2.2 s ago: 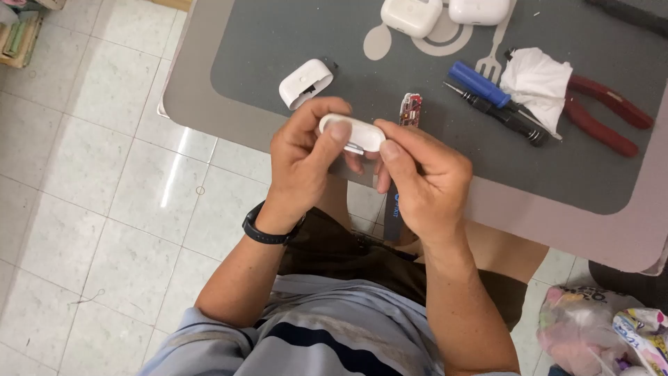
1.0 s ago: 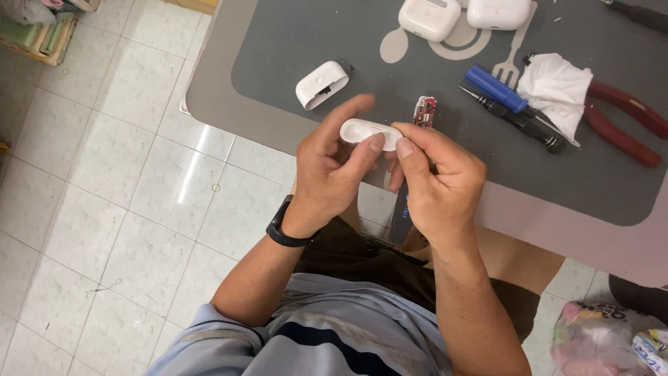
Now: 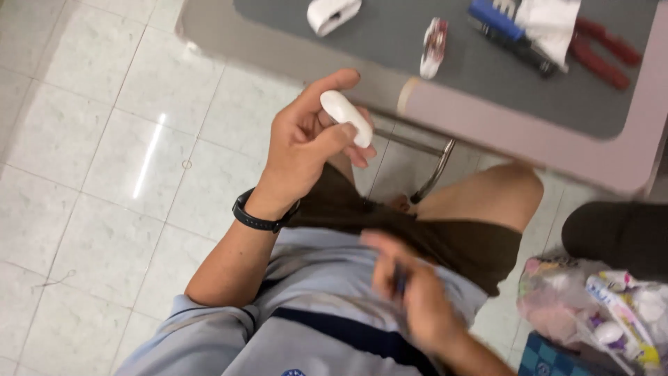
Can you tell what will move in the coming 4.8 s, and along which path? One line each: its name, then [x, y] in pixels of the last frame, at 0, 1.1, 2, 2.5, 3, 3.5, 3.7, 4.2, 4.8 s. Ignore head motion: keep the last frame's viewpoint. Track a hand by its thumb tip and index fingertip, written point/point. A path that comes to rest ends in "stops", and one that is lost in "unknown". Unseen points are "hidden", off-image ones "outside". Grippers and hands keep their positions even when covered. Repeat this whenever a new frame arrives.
white earbud case lid shell: [347, 118] [336, 257] [349, 259] [370, 223] [372, 210] [375, 219] [373, 218] [370, 238] [374, 262]
white two-cup lid insert: [347, 118] [336, 256] [349, 258] [371, 222] [375, 214] [385, 238] [379, 247] [425, 275] [430, 304]
small metal hinge: hidden hidden hidden hidden hidden hidden [370, 227] [370, 234] [361, 259]
black-handled pry knife: [400, 282] [369, 295] [376, 335] [374, 288] [380, 277] [384, 290] [382, 294] [396, 295] hidden
left hand: [354, 129]/[356, 77] [343, 268]/[346, 215] [336, 257]/[369, 223] [361, 213]/[387, 196] [363, 202]/[390, 187] [369, 218]/[385, 194] [361, 214]/[383, 188] [361, 234]/[394, 195] [370, 271]/[392, 241]
right hand: [402, 250]/[366, 239] [362, 301]/[361, 318] [360, 288]/[359, 326] [375, 250]/[358, 258] [376, 237]/[358, 252] [383, 236]/[365, 260] [386, 247]/[367, 268] [439, 288]/[409, 252] [435, 305]/[443, 285]

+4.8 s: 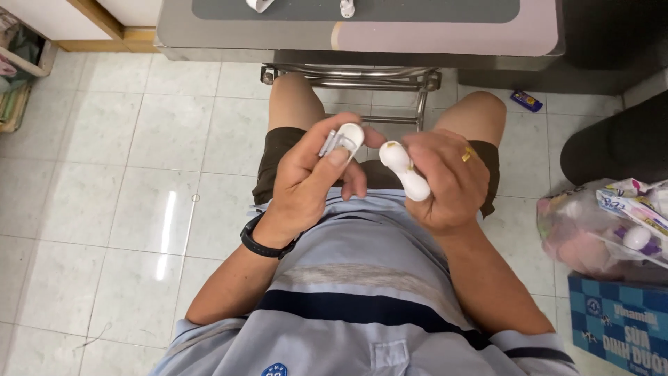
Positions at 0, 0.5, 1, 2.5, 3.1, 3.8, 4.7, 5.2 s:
white earbud case lid shell: [345, 144] [354, 130] [318, 121] [331, 140] [340, 139] [346, 127] outside [416, 6]
white two-cup lid insert: [404, 171] [381, 162] [360, 154] [366, 160] [380, 154] [411, 127] [427, 32] [410, 31]
small metal hinge: [333, 143] [335, 131] [313, 123] [310, 146] [328, 139] [344, 121] [400, 4] [404, 12]
black-handled pry knife: hidden hidden hidden [416, 186] [434, 181] [468, 157] outside [462, 6]
left hand: [342, 149]/[359, 123] [342, 140]/[352, 104] [327, 130]/[317, 90] [322, 148]/[309, 110] [338, 148]/[330, 111] [343, 134]/[354, 100] [391, 7]/[384, 10] [382, 6]/[386, 16]
right hand: [408, 168]/[413, 151] [385, 162]/[388, 141] [375, 151]/[386, 119] [375, 169]/[381, 150] [386, 163]/[400, 135] [414, 134]/[427, 112] [433, 12]/outside [428, 5]/outside

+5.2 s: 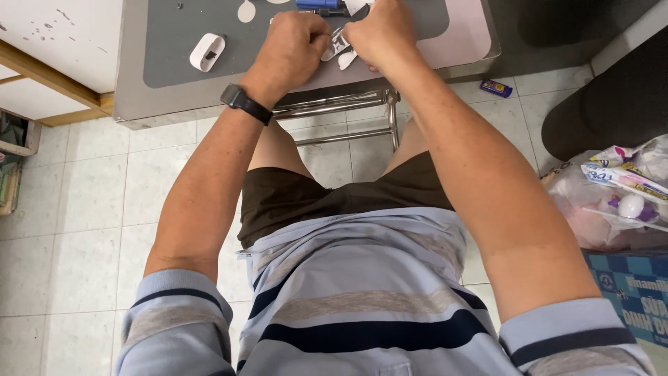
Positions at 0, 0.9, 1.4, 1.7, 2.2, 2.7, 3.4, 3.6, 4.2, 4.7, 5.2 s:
white two-cup lid insert: [349, 59] [359, 61] [308, 78] [297, 84] [298, 107] [305, 124] [385, 153] [379, 158] [392, 151] [386, 151] [340, 161]
small metal hinge: [337, 43] [303, 41] [283, 54] [298, 84] [302, 112] [304, 250] hidden hidden hidden hidden [304, 191]
black-handled pry knife: [388, 29] [391, 57] [355, 88] [358, 92] [375, 118] [378, 152] [434, 170] [431, 177] [435, 173] [429, 173] [398, 182]
left hand: [317, 41]/[324, 49] [302, 51]/[296, 28] [274, 64]/[279, 54] [281, 91]/[289, 90] [273, 122]/[289, 125] [298, 144]/[275, 121] [311, 223]/[313, 229] [317, 207]/[322, 217] [346, 209]/[338, 207] [327, 184]/[327, 180] [312, 195]/[312, 161]
right hand: [359, 32]/[359, 25] [355, 37]/[362, 46] [311, 84]/[313, 62] [308, 83]/[303, 68] [317, 117]/[312, 93] [316, 148]/[317, 117] [390, 168]/[395, 149] [384, 172]/[389, 154] [397, 163]/[402, 152] [392, 164]/[393, 153] [352, 177]/[353, 157]

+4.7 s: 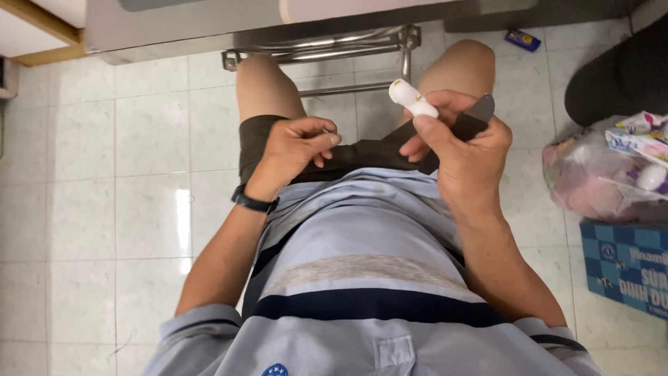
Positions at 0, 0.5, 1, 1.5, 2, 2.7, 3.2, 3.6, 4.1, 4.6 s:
white two-cup lid insert: [413, 100] [361, 108] [343, 106] [343, 97] [341, 107] [354, 129] [350, 150] [338, 135] [325, 124] [330, 115]
small metal hinge: hidden [321, 138] [316, 137] [337, 120] [325, 125] [347, 156] [344, 158] [341, 160] [316, 142] [323, 133]
black-handled pry knife: [462, 128] [428, 136] [419, 132] [425, 131] [418, 140] [426, 132] [429, 136] [429, 144] [426, 162] [419, 139]
left hand: [338, 138]/[338, 134] [326, 146]/[328, 105] [322, 140]/[325, 130] [332, 120]/[329, 100] [324, 124]/[313, 62] [353, 157]/[348, 101] [361, 175]/[352, 146] [352, 154]/[341, 137] [320, 128]/[326, 116] [316, 113]/[331, 113]
right hand: [419, 116]/[422, 102] [373, 128]/[377, 104] [357, 127]/[365, 105] [362, 128]/[372, 103] [371, 134]/[373, 115] [366, 143]/[378, 89] [364, 153]/[387, 76] [359, 154]/[385, 76] [361, 157]/[371, 96] [359, 133]/[362, 84]

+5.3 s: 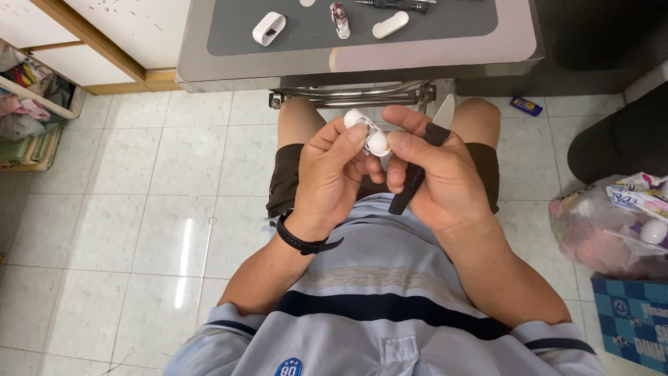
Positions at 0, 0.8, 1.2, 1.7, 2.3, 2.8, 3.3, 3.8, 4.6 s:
white two-cup lid insert: [367, 132] [370, 129] [366, 129] [377, 139] [398, 148] [392, 158] [396, 179] [449, 159] [407, 148]
small metal hinge: [366, 139] [368, 137] [363, 138] [378, 149] [396, 163] [390, 170] hidden hidden [386, 160]
black-handled pry knife: [424, 154] [433, 154] [427, 150] [420, 148] [438, 140] [444, 170] [419, 199] [461, 186] [435, 168]
left hand: [359, 130]/[366, 143] [362, 124]/[372, 138] [362, 119]/[362, 141] [381, 132]/[375, 143] [384, 157]/[397, 141] [379, 169]/[374, 180] [375, 203]/[375, 210] [379, 183]/[381, 181] [386, 163]/[395, 151]
right hand: [395, 134]/[383, 114] [398, 138]/[392, 117] [395, 135]/[390, 118] [390, 136]/[382, 118] [399, 156]/[402, 122] [405, 167]/[404, 143] [404, 177]/[403, 177] [453, 162]/[458, 161] [413, 153]/[410, 145]

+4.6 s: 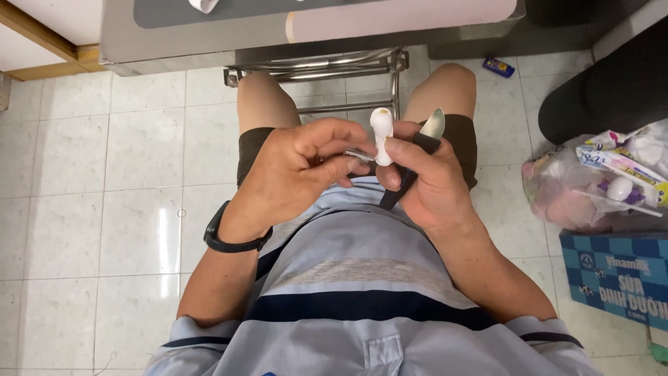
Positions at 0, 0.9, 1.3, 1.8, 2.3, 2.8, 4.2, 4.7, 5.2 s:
white two-cup lid insert: [382, 136] [362, 137] [369, 131] [357, 140] [351, 151] [363, 158] [370, 171] stops
small metal hinge: [360, 157] [362, 155] [347, 140] [341, 139] [338, 161] [351, 164] [366, 187] stops
black-handled pry knife: [414, 158] [398, 159] [401, 157] [395, 157] [395, 162] [402, 161] [444, 209] [448, 212] [446, 206]
left hand: [360, 160]/[369, 145] [356, 160]/[359, 135] [343, 147]/[343, 128] [349, 153]/[337, 125] [346, 174]/[345, 184] [357, 180]/[356, 167] [354, 173]/[349, 174] [350, 172]/[358, 169] [354, 178]/[356, 169]
right hand: [389, 142]/[385, 132] [372, 148]/[358, 127] [374, 140]/[369, 124] [365, 148]/[362, 129] [366, 156]/[359, 136] [368, 170]/[365, 147] [389, 165]/[385, 175] [390, 171]/[388, 178] [385, 166]/[386, 172]

